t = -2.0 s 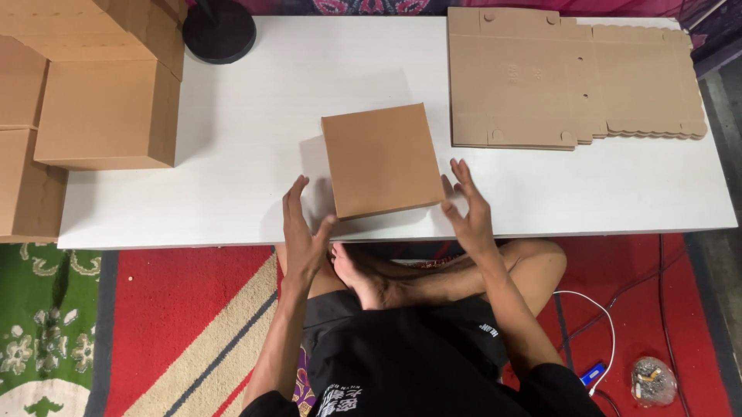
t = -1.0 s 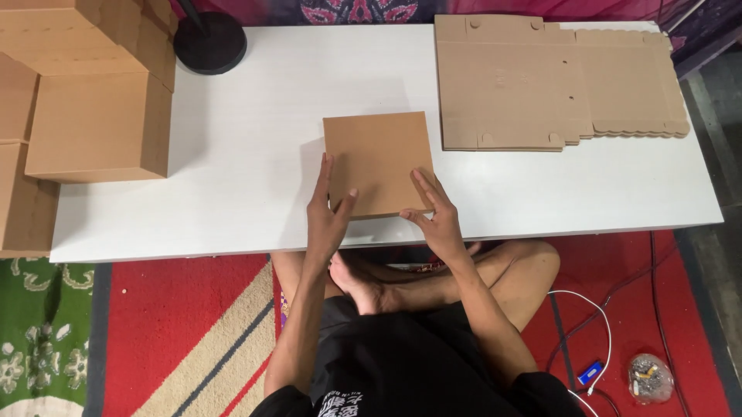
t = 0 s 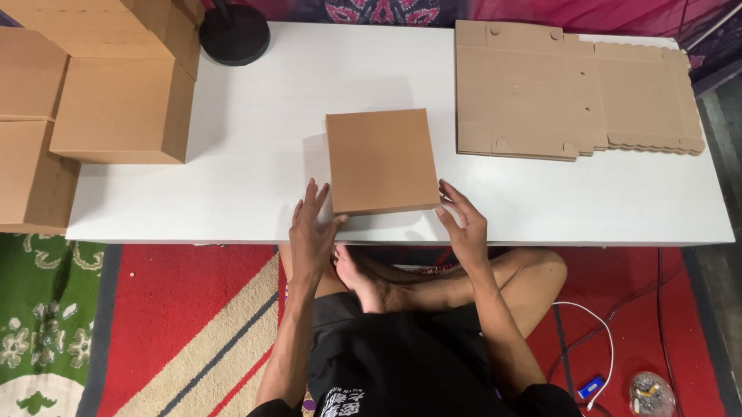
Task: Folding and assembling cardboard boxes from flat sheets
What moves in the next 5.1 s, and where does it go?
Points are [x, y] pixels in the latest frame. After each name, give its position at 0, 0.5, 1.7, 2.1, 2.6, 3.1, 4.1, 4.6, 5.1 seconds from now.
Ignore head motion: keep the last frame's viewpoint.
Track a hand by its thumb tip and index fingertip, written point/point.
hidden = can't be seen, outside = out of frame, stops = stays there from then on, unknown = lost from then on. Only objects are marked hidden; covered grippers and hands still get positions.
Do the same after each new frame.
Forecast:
assembled brown cardboard box: [381, 160] [303, 137] [93, 100] [96, 87] stops
left hand: [347, 215]/[316, 180] [256, 195]/[242, 180] [20, 134]/outside [21, 125]/outside [13, 120]/outside [32, 169]/[11, 164] [418, 163]/[416, 143] [479, 138]/[479, 119] [486, 112]/[468, 88]
right hand: [436, 207]/[443, 183] [345, 186]/[356, 157] [105, 155]/[123, 126] [103, 136]/[126, 116] [102, 133]/[124, 115] [143, 131]/[161, 118] [539, 168]/[544, 157] [577, 144]/[592, 145] [599, 131]/[621, 133]

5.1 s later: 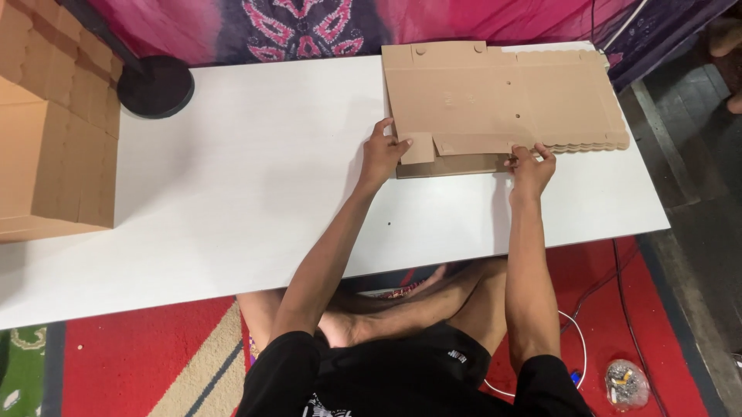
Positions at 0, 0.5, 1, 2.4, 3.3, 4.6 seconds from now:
flat die-cut cardboard sheet: [504, 102] [479, 111] [401, 154] [388, 173] [392, 177] [388, 190]
left hand: [408, 142]/[390, 121] [377, 154]/[378, 158] [274, 235]/[259, 221] [251, 253]/[230, 236] [239, 257]/[246, 242] [257, 258]/[237, 239]
right hand: [518, 147]/[539, 145] [495, 150]/[495, 145] [393, 215]/[393, 210] [266, 249]/[265, 224] [269, 251]/[258, 232] [252, 267]/[265, 200]

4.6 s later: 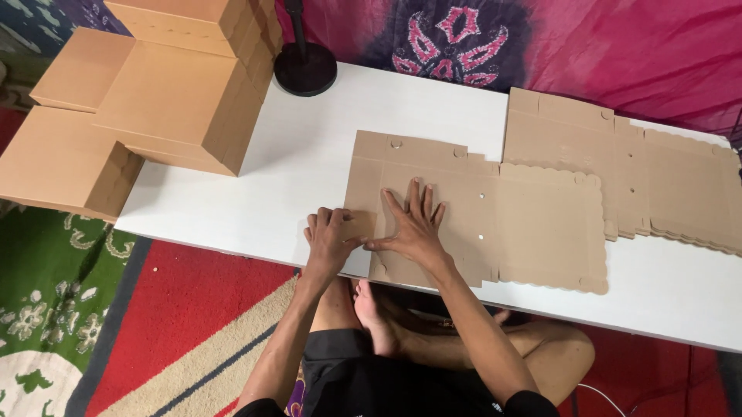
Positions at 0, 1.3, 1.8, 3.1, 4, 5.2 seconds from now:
left hand: [364, 241]/[351, 219] [338, 247]/[303, 210] [376, 241]/[351, 206] [369, 243]/[337, 204] [378, 238]/[351, 201] [340, 243]/[300, 207]
right hand: [363, 247]/[386, 191] [370, 249]/[400, 184] stops

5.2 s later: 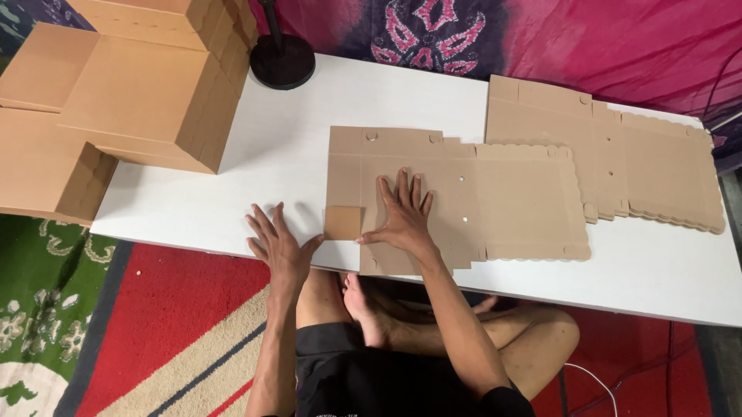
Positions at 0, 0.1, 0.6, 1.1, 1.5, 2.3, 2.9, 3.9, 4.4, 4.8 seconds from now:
left hand: [324, 240]/[281, 205] [324, 241]/[285, 206] [327, 241]/[290, 211] [355, 237]/[326, 203] [345, 237]/[306, 201] [334, 237]/[292, 201] [347, 241]/[309, 203] [326, 239]/[284, 209] [355, 234]/[320, 199] [339, 232]/[299, 201]
right hand: [356, 242]/[382, 178] [357, 242]/[382, 179] [338, 243]/[367, 181] [357, 242]/[387, 184] stops

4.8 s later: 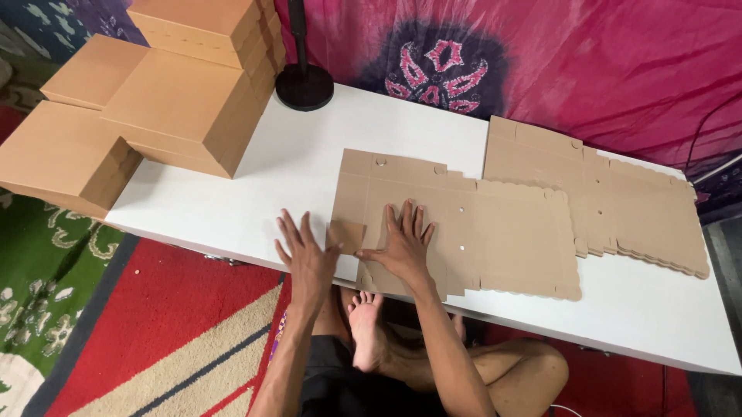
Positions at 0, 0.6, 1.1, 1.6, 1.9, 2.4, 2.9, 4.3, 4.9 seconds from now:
left hand: [342, 245]/[307, 212] [318, 248]/[285, 216] [343, 247]/[316, 212] [355, 247]/[341, 215] [336, 248]/[316, 215] [324, 252]/[306, 223] [322, 251]/[306, 224] [351, 250]/[324, 210] [355, 247]/[328, 209]

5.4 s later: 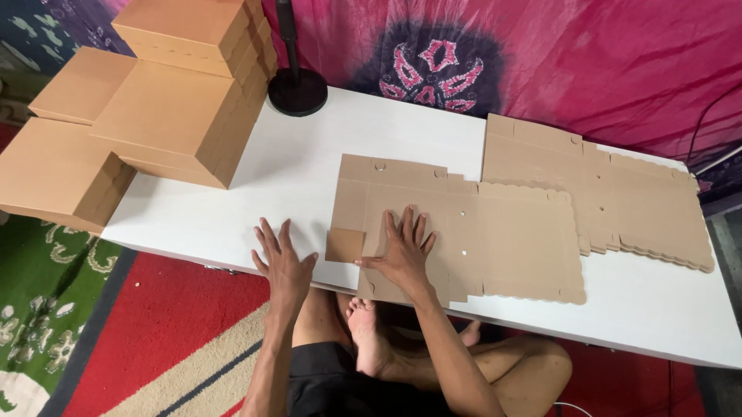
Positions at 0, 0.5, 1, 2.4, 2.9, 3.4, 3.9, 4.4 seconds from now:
left hand: [315, 257]/[287, 223] [342, 258]/[308, 222] [358, 257]/[328, 217] [328, 262]/[305, 227] [326, 262]/[305, 229] [355, 258]/[327, 219] [307, 255]/[276, 223] [347, 258]/[312, 217]

